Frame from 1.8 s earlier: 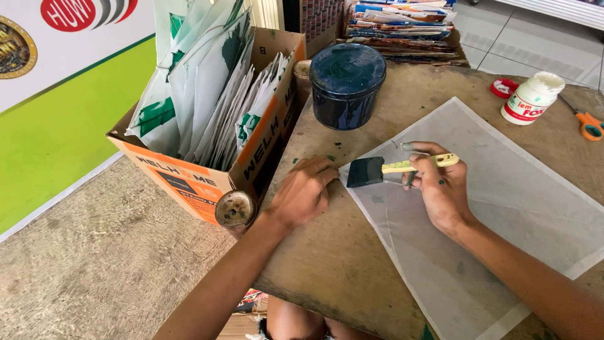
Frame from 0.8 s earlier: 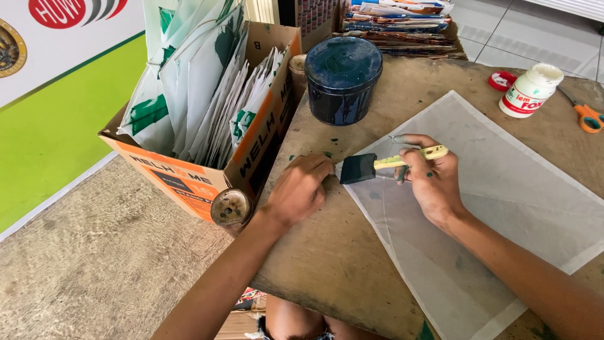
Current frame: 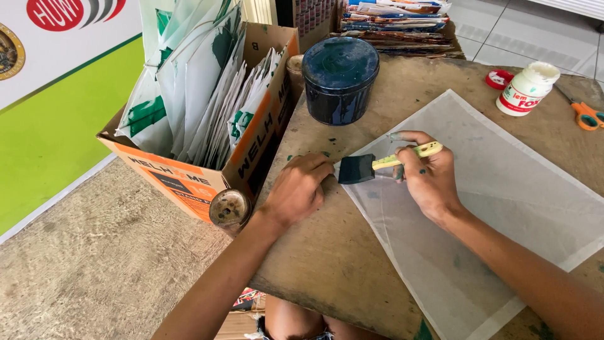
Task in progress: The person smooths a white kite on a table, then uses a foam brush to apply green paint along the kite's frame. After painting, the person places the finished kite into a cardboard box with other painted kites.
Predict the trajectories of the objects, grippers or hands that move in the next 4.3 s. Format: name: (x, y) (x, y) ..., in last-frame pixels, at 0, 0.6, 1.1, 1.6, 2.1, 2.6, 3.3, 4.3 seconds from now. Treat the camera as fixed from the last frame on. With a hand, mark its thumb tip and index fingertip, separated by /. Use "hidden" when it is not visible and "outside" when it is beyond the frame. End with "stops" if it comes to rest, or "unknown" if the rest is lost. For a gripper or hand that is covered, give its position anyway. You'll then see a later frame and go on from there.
yellow-handled foam brush: (385, 162) (374, 162) (376, 164) (390, 165) (414, 169) (433, 173) (484, 184) (531, 196)
left hand: (314, 172)/(334, 176) (314, 174)/(335, 177) (315, 177)/(334, 177) (316, 176)/(337, 176) (317, 173)/(339, 175) (316, 176)/(339, 175) (320, 178)/(341, 172) (482, 232)/(483, 157)
right hand: (402, 154)/(395, 139) (384, 155)/(377, 136) (385, 153)/(381, 137) (397, 156)/(392, 140) (426, 162)/(414, 148) (447, 165)/(437, 152) (497, 176)/(487, 156) (543, 188)/(533, 157)

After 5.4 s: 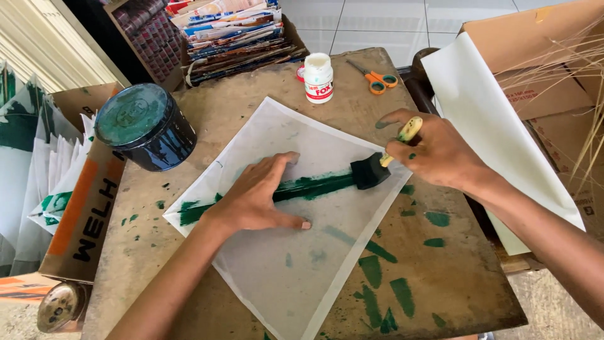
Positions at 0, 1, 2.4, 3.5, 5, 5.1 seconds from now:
yellow-handled foam brush: (387, 160) (422, 151) (266, 154) (209, 191) (237, 181) (235, 175)
left hand: (307, 228)/(299, 158) (359, 220)/(348, 145) (204, 243)/(171, 155) (191, 248)/(156, 154) (197, 250)/(173, 161) (197, 250)/(173, 162)
right hand: (394, 149)/(378, 129) (425, 140)/(413, 123) (282, 145)/(277, 153) (214, 191)/(211, 185) (241, 172)/(239, 181) (241, 167)/(236, 175)

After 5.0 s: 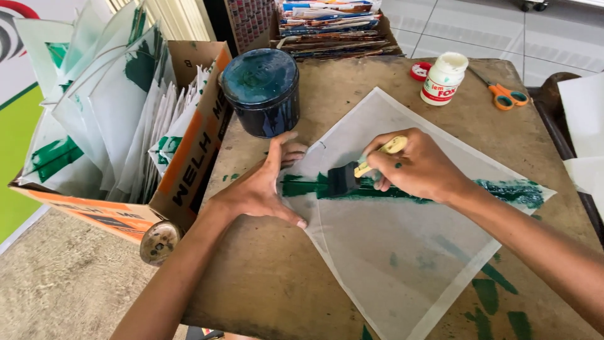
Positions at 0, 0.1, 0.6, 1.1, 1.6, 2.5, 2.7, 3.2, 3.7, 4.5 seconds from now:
yellow-handled foam brush: (364, 168) (366, 162) (331, 168) (337, 171) (340, 160) (343, 157) (332, 163) (359, 149) (331, 166) (377, 172)
right hand: (373, 160)/(364, 168) (376, 155)/(365, 162) (339, 157)/(332, 166) (344, 165)/(337, 174) (355, 161)/(336, 152) (360, 163)/(343, 151) (347, 167)/(329, 153) (369, 150)/(357, 142) (335, 155)/(330, 162) (381, 164)/(379, 172)

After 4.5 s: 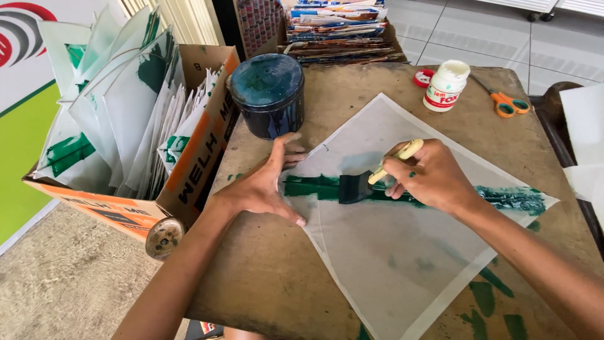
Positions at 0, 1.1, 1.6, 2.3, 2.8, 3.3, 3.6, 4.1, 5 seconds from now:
yellow-handled foam brush: (378, 175) (425, 184) (459, 187) (475, 187) (542, 192) (582, 194) outside (499, 127) (301, 75)
left hand: (307, 227)/(301, 136) (370, 242)/(375, 150) (415, 247)/(425, 147) (472, 245)/(467, 154) (462, 247)/(464, 155) (462, 249)/(460, 158) (457, 252)/(460, 158) (386, 185)/(371, 129) (270, 114)/(219, 85)
right hand: (383, 166)/(381, 174) (430, 176)/(428, 183) (462, 173)/(458, 178) (479, 174)/(477, 182) (548, 179)/(544, 186) (585, 180)/(580, 195) outside (530, 125)/(526, 120) (312, 61)/(323, 79)

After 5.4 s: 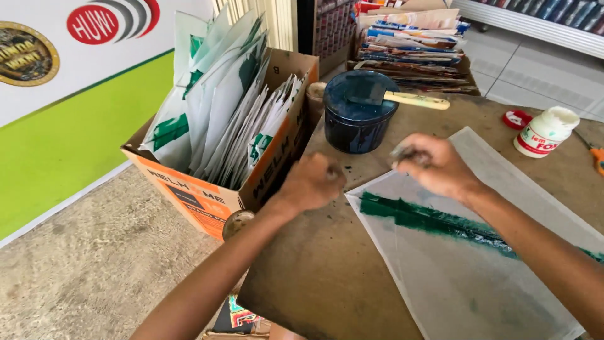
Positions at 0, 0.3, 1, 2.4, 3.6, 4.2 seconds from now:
white diamond-shaped kite: (467, 229) (467, 229) (479, 228) (423, 242) (351, 92) (314, 71)
left hand: (354, 181)/(347, 180) (355, 193)/(343, 196) (349, 176)/(345, 181) (345, 168)/(351, 146) (232, 112)/(247, 97) (234, 136)/(230, 121)
right hand: (395, 162)/(392, 154) (371, 180)/(354, 166) (370, 180)/(352, 162) (456, 97)/(446, 82) outside outside

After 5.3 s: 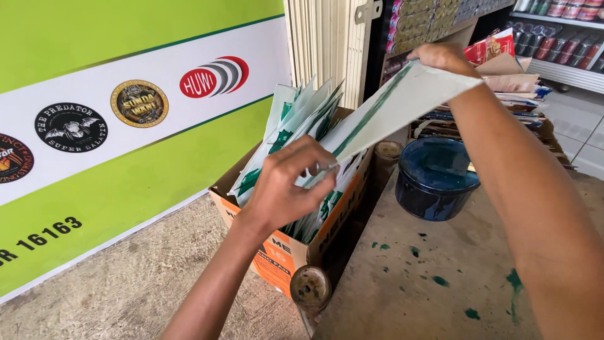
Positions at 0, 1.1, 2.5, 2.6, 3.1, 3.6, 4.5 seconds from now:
white diamond-shaped kite: (382, 111) (342, 99) (310, 106) (310, 103) (310, 98) (312, 107) (304, 116)
left hand: (332, 168)/(336, 171) (299, 139)/(293, 146) (282, 150)/(281, 148) (282, 149)/(279, 150) (287, 151)/(281, 144) (285, 155)/(284, 149) (288, 145)/(280, 139)
right hand: (410, 58)/(411, 61) (368, 85)/(379, 68) (343, 56)/(336, 44) (341, 53)/(333, 40) (345, 39)/(333, 27) (352, 50)/(336, 36) (338, 81)/(316, 64)

